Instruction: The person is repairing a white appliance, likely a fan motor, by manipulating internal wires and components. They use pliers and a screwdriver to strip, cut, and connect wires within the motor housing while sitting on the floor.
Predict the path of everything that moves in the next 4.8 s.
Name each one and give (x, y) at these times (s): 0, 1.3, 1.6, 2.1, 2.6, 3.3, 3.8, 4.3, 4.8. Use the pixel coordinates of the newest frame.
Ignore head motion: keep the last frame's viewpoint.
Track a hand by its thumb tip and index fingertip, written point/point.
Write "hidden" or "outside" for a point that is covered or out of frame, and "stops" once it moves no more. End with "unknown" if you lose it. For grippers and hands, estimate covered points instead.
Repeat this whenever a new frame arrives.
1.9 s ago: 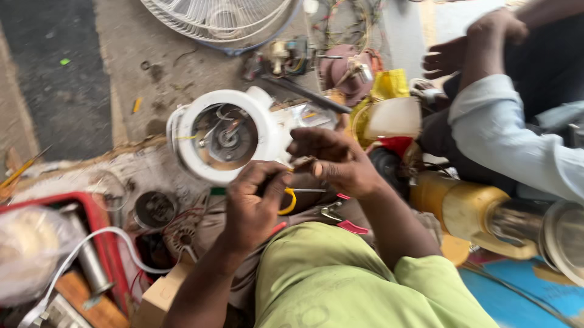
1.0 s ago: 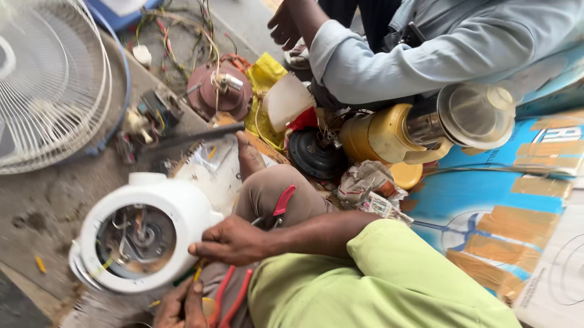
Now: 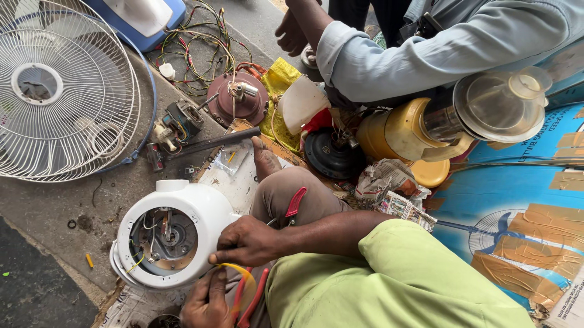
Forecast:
white appliance motor housing: (171, 237) (171, 237) (171, 237) (171, 237) (171, 237) (180, 232) (196, 211) (196, 219) (192, 222)
short yellow wire: (244, 273) (267, 255) (235, 295) (160, 321) (237, 299) (162, 308) (175, 266) (139, 310) (149, 305)
left hand: (221, 272)/(219, 268) (205, 294)/(208, 285) (203, 282)/(205, 274) (178, 299)/(174, 282) (170, 306)/(169, 297) (164, 295)/(162, 297) (177, 288)/(176, 281) (162, 257)/(161, 253) (168, 256)/(168, 247)
right hand: (214, 261)/(230, 255) (215, 217)/(246, 195) (183, 308)/(201, 281) (170, 316)/(184, 296) (164, 293)/(182, 270) (202, 241)/(235, 200) (224, 209)/(229, 177) (221, 206)/(212, 177) (217, 214)/(215, 210)

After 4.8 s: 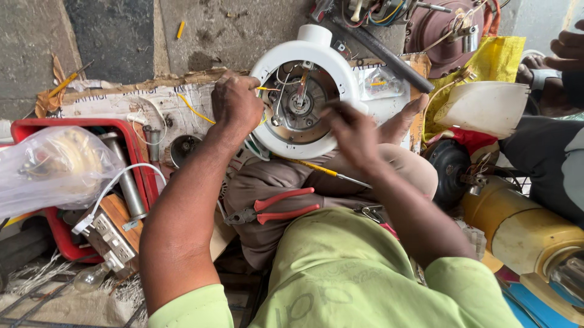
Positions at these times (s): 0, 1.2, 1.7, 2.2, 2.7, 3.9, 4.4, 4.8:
short yellow wire: (199, 112) (202, 86) (204, 91) (228, 149) (229, 148) (266, 92) (291, 174) (299, 186)
left hand: (250, 93)/(257, 84) (261, 93)/(264, 87) (269, 91)/(268, 87) (283, 112)/(287, 100) (287, 116)/(294, 119) (269, 98)/(259, 110) (282, 142)/(285, 143) (290, 158)/(296, 156)
right hand: (327, 115)/(325, 107) (284, 100)/(284, 96) (286, 101)/(285, 99) (289, 99)/(285, 96) (290, 88)/(293, 90) (288, 113)/(289, 108) (309, 123)/(300, 107) (314, 131)/(308, 112)

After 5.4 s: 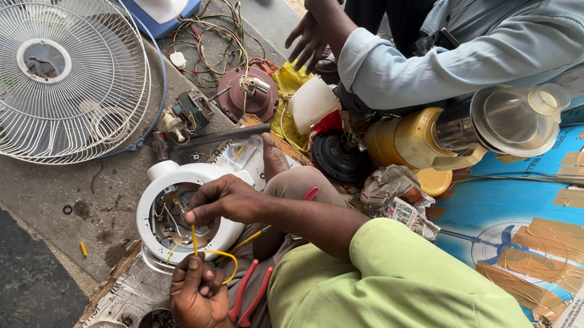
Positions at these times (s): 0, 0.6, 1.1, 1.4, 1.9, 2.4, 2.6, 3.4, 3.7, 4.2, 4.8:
short yellow wire: (219, 254) (219, 269) (206, 232) (225, 235) (206, 274) (231, 280) (233, 263) (209, 239) (192, 258) (195, 249) (190, 242)
small red-handled wire stripper: (309, 196) (309, 196) (309, 196) (309, 196) (304, 230) (307, 192) (303, 188) (289, 208) (257, 229) (259, 232) (259, 227)
left hand: (192, 262)/(196, 259) (196, 267)/(195, 270) (205, 249)/(205, 250) (217, 256)/(220, 257) (202, 304)/(204, 292) (195, 303)/(197, 285) (201, 293)/(201, 277) (226, 247)/(227, 234) (236, 246)/(236, 236) stops
right hand: (193, 217)/(191, 216) (263, 105)/(256, 108) (242, 149)/(230, 144) (231, 205)/(230, 205) (308, 214)/(297, 201) (327, 194)/(318, 187) (324, 191)/(310, 183) (285, 227)/(269, 200) (259, 251)/(239, 208) (268, 256)/(240, 208) (272, 230)/(248, 213)

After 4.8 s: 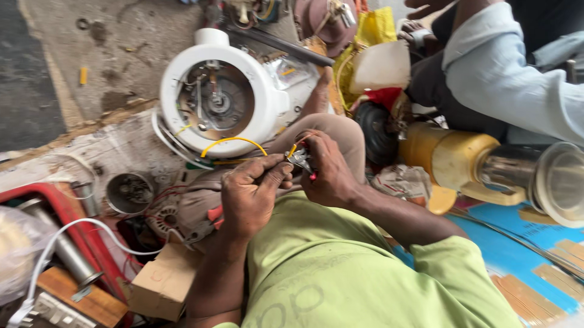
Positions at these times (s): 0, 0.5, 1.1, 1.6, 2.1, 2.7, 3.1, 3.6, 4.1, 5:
short yellow wire: (239, 139) (246, 142) (247, 119) (205, 130) (224, 130) (228, 130) (230, 102) (253, 109) (244, 114) (280, 132)
small red-handled wire stripper: (302, 161) (308, 167) (301, 153) (299, 161) (309, 165) (312, 162) (311, 160) (308, 154) (309, 156) (316, 157)
left hand: (287, 166)/(286, 157) (290, 169)/(291, 161) (272, 160)/(269, 149) (283, 156)/(280, 148) (290, 156)/(289, 149) (295, 159)/(294, 152) (315, 168)/(284, 171) (314, 156)/(284, 162) (308, 154)/(290, 150) (296, 144)/(298, 141)
right hand: (310, 171)/(301, 142) (312, 171)/(306, 144) (301, 173)/(298, 142) (310, 179)/(307, 143) (315, 189)/(297, 149) (322, 176)/(313, 145) (321, 175)/(307, 143) (312, 182)/(308, 141) (307, 177)/(300, 141) (323, 172)/(312, 137)

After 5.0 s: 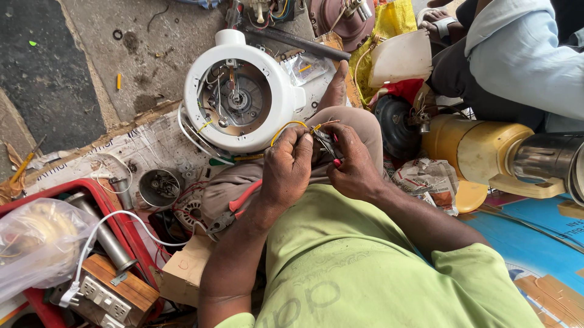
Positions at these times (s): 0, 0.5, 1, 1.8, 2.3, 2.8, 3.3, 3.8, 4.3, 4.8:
short yellow wire: (292, 123) (299, 99) (302, 96) (315, 115) (315, 111) (295, 94) (309, 112) (313, 95) (324, 92) (306, 101)
small red-handled wire stripper: (328, 148) (331, 143) (332, 134) (330, 131) (335, 135) (337, 135) (330, 144) (326, 136) (329, 135) (321, 128)
left hand: (307, 134)/(310, 131) (336, 150)/(306, 150) (335, 135)/(311, 140) (310, 118)/(319, 116) (312, 126)/(320, 123) (313, 124)/(315, 115) (309, 128)/(304, 122) (335, 142)/(316, 128) (332, 139)/(312, 139) (320, 126)/(298, 131)
right hand: (336, 163)/(325, 128) (342, 163)/(325, 130) (335, 162)/(328, 127) (335, 149)/(325, 118) (337, 163)/(324, 129) (339, 165)/(328, 122) (331, 160)/(319, 119) (339, 152)/(330, 133) (329, 153)/(329, 135) (318, 149)/(308, 115)

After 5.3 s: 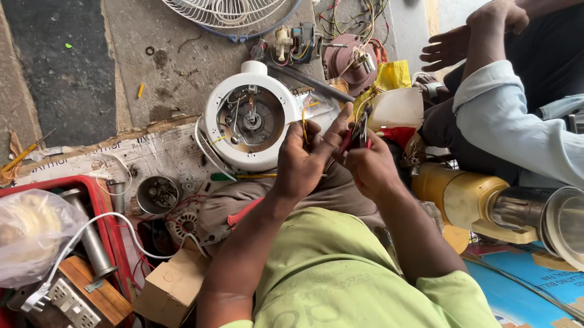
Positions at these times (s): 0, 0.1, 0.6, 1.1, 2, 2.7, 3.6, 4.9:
short yellow wire: (304, 117) (276, 117) (287, 98) (287, 97) (313, 99) (267, 116) (302, 198) (399, 199)
small red-handled wire stripper: (360, 133) (355, 147) (342, 152) (343, 157) (336, 136) (372, 129) (464, 205) (464, 205)
left hand: (332, 137)/(319, 139) (322, 131)/(326, 133) (329, 146)/(328, 144) (329, 148)/(329, 141) (337, 143)/(319, 145) (303, 125)/(312, 116) (268, 154)/(278, 156) (228, 159)/(236, 151)
right hand: (346, 155)/(345, 132) (348, 170)/(341, 139) (353, 179)/(337, 139) (352, 180)/(331, 150) (337, 166)/(330, 143) (393, 152)/(389, 126) (343, 172)/(330, 132) (383, 104)/(377, 91)

